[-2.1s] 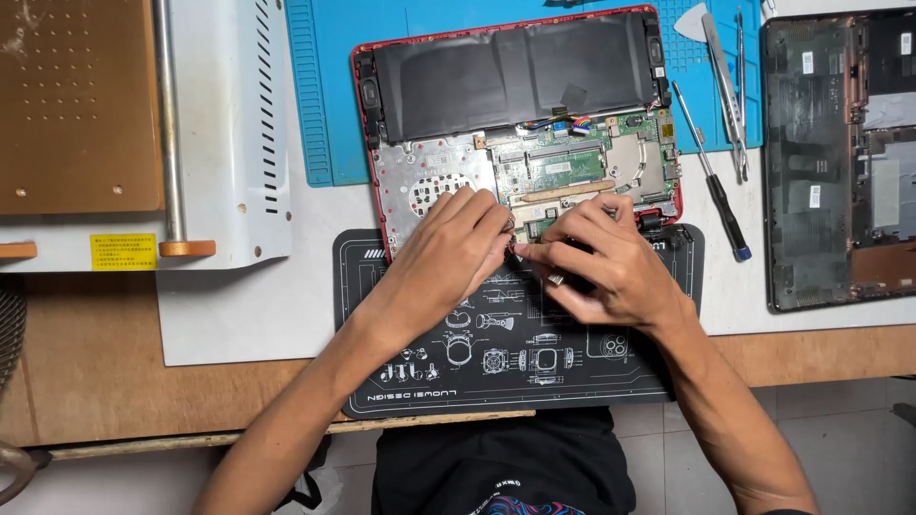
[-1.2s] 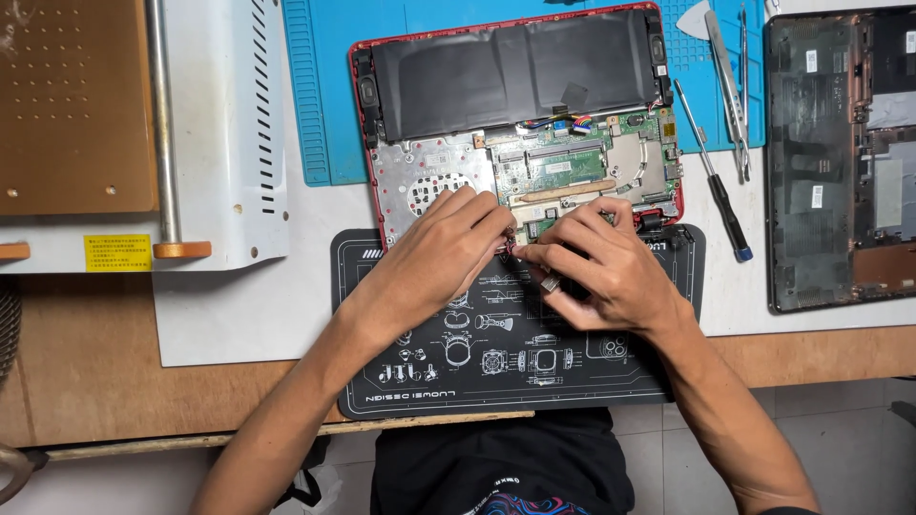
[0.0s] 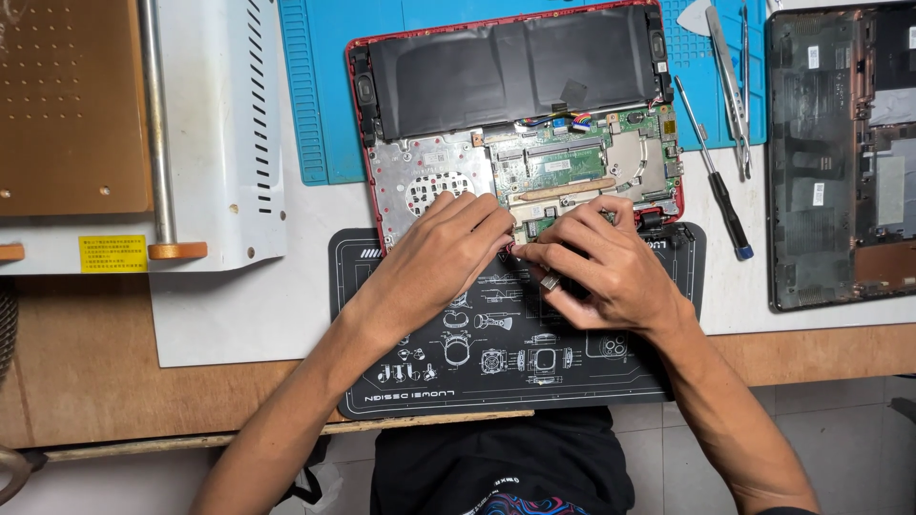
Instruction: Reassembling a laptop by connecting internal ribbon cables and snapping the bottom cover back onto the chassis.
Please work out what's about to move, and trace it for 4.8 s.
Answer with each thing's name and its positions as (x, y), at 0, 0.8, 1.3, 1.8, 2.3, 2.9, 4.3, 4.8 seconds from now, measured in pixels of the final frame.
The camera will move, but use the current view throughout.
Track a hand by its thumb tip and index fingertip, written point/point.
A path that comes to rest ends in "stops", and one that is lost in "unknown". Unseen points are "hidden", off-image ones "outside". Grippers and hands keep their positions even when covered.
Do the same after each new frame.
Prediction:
left hand: (507, 235)/(513, 226) (503, 227)/(517, 215) (499, 222)/(504, 221) (504, 202)/(511, 204) (480, 196)/(500, 160) (425, 200)/(444, 196) (450, 259)/(452, 248) (484, 258)/(460, 223)
right hand: (535, 278)/(529, 263) (533, 279)/(527, 262) (532, 276)/(526, 262) (533, 276)/(525, 261) (530, 269)/(525, 257) (486, 237)/(484, 238) (543, 200)/(536, 200) (638, 145)/(633, 138)

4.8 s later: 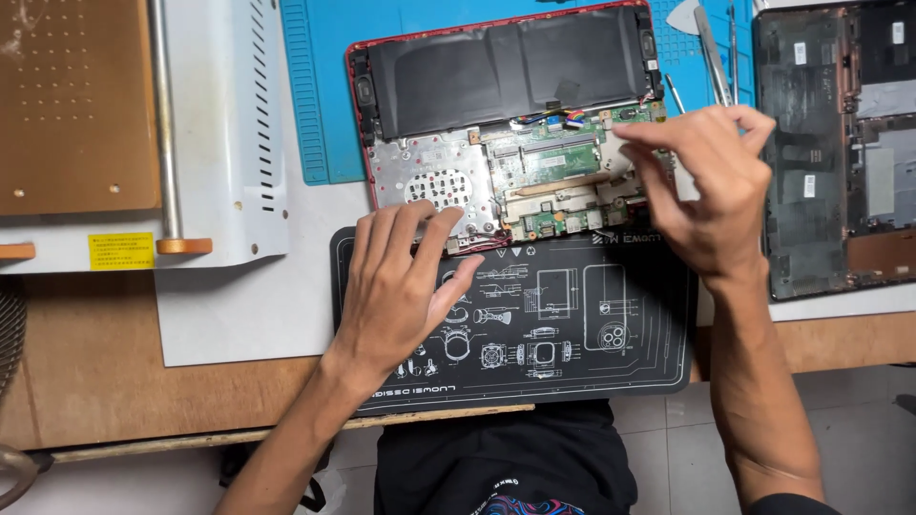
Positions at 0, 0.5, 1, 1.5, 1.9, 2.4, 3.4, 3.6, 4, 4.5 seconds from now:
thin metal spudger: (733, 60) (733, 60) (733, 60) (733, 60) (733, 60) (733, 60) (786, 66) (823, 92) (771, 240) (758, 234)
left hand: (479, 252)/(454, 218) (553, 236)/(572, 226) (592, 240)/(600, 219) (637, 204)/(631, 200) (625, 204)/(624, 202) (621, 212)/(633, 196) (635, 207)/(649, 192) (636, 206)/(649, 194) (636, 202)/(659, 188) (637, 199)/(660, 185)
right hand: (626, 138)/(621, 131) (611, 255)/(644, 232) (632, 237)/(637, 236) (686, 209)/(684, 204) (652, 233)/(649, 229) (761, 171)/(759, 160) (789, 77)/(779, 71) (817, 97)/(820, 85) (739, 228)/(794, 237) (727, 216)/(775, 228)

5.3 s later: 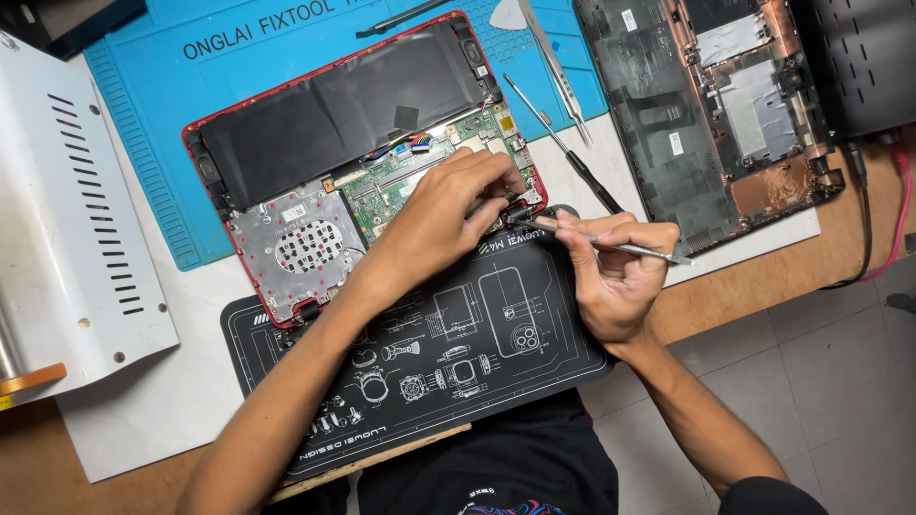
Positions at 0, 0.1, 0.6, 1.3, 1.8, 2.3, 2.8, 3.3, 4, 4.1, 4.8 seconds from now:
thin metal spudger: (607, 242) (612, 234) (610, 236) (598, 241) (601, 256) (636, 240) (662, 237) (664, 241) (575, 175) (554, 180) (550, 164)
left hand: (505, 204)/(516, 190) (502, 208)/(514, 191) (501, 202)/(522, 187) (507, 208)/(526, 194) (510, 207)/(524, 197) (509, 204)/(528, 181) (504, 196)/(533, 190) (501, 195)/(515, 192) (491, 197)/(490, 190) (481, 213)/(486, 200) (470, 212)/(488, 199)
right hand: (561, 227)/(601, 234) (572, 222)/(611, 227) (576, 220)/(620, 228) (560, 226)/(598, 237) (562, 239)/(593, 252) (619, 222)/(654, 235) (638, 215)/(677, 228) (634, 218)/(678, 233) (532, 190)/(527, 170) (514, 198)/(510, 175) (527, 186)/(544, 197)

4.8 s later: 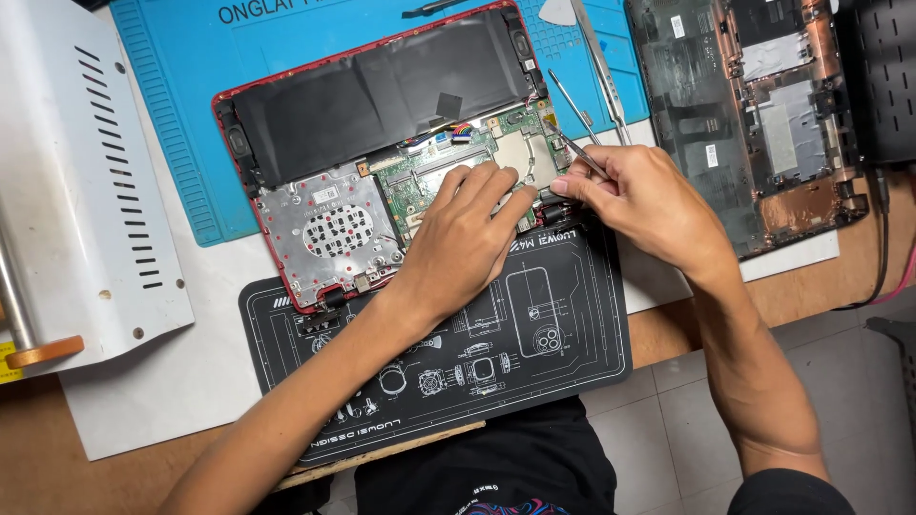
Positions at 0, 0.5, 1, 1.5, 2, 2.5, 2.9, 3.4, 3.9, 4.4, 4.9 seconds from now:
thin metal spudger: (594, 166) (599, 144) (596, 139) (658, 89) (695, 98) (693, 130) stops
left hand: (509, 209)/(528, 196) (527, 228)/(543, 198) (524, 226)/(541, 199) (521, 219)/(544, 191) (453, 240)/(484, 209) (505, 239)/(532, 215) (560, 213)/(547, 192) (564, 205)/(548, 190) (562, 203)/(548, 192) (554, 203)/(547, 191) (546, 221)/(540, 218)
right hand: (566, 187)/(581, 199) (556, 185)/(592, 184) (546, 184)/(584, 167) (666, 101)/(656, 109) (700, 109)/(710, 85) (608, 205)/(592, 180) (579, 189)/(572, 184) (571, 189)/(574, 190) (574, 186)/(576, 192) (563, 205)/(564, 204) (578, 247)/(576, 177)

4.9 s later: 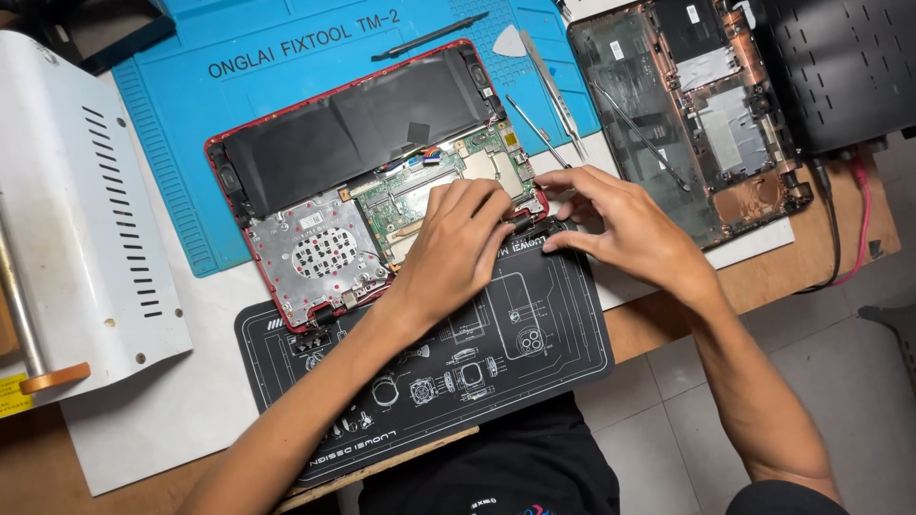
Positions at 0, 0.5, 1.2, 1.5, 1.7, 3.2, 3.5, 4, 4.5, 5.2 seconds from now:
open red laptop chassis: (378, 183) (377, 180) (380, 183) (373, 193) (358, 212) (378, 194) stops
left hand: (513, 227)/(508, 225) (500, 230)/(508, 226) (502, 224)/(509, 216) (435, 271)/(439, 243) (263, 331)/(252, 295) (286, 312)/(280, 280) (282, 314)/(278, 279) (315, 323)/(296, 283) (304, 313)/(297, 284) (305, 305)/(304, 283)
right hand: (546, 249)/(536, 186) (538, 214)/(534, 189) (520, 201)/(536, 172) (528, 181)/(540, 146) (411, 273)/(399, 262) (289, 327)/(285, 304) (284, 319)/(282, 302) (365, 329)/(328, 317) (359, 325)/(329, 316) (353, 330)/(324, 324)

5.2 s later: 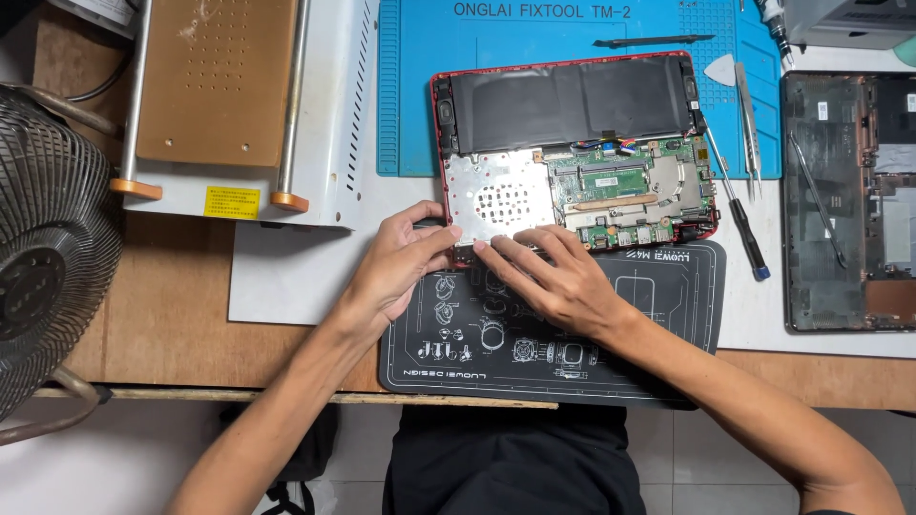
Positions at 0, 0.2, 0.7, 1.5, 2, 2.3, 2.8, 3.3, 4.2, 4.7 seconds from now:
open red laptop chassis: (572, 157) (571, 157) (571, 158) (567, 159) (571, 159) (568, 160) (569, 161) (569, 162) (566, 130) (584, 131)
black screwdriver with blue cap: (734, 202) (734, 202) (734, 202) (734, 202) (734, 202) (734, 202) (734, 202) (734, 202) (740, 200) (822, 173)
left hand: (460, 231)/(460, 214) (462, 229)/(460, 216) (466, 239)/(459, 217) (471, 226)/(470, 213) (467, 225)/(471, 214) (464, 211)/(470, 213) (463, 205)/(466, 209) (469, 209)/(468, 209) (458, 152)/(419, 114) (502, 191)/(476, 133)
right hand: (501, 267)/(480, 250) (497, 269)/(480, 250) (486, 269)/(473, 248) (486, 278)/(478, 259) (490, 284)/(476, 272) (477, 282)/(477, 254) (477, 275)/(472, 255) (492, 278)/(482, 273) (740, 227)/(764, 218) (835, 181)/(862, 174)

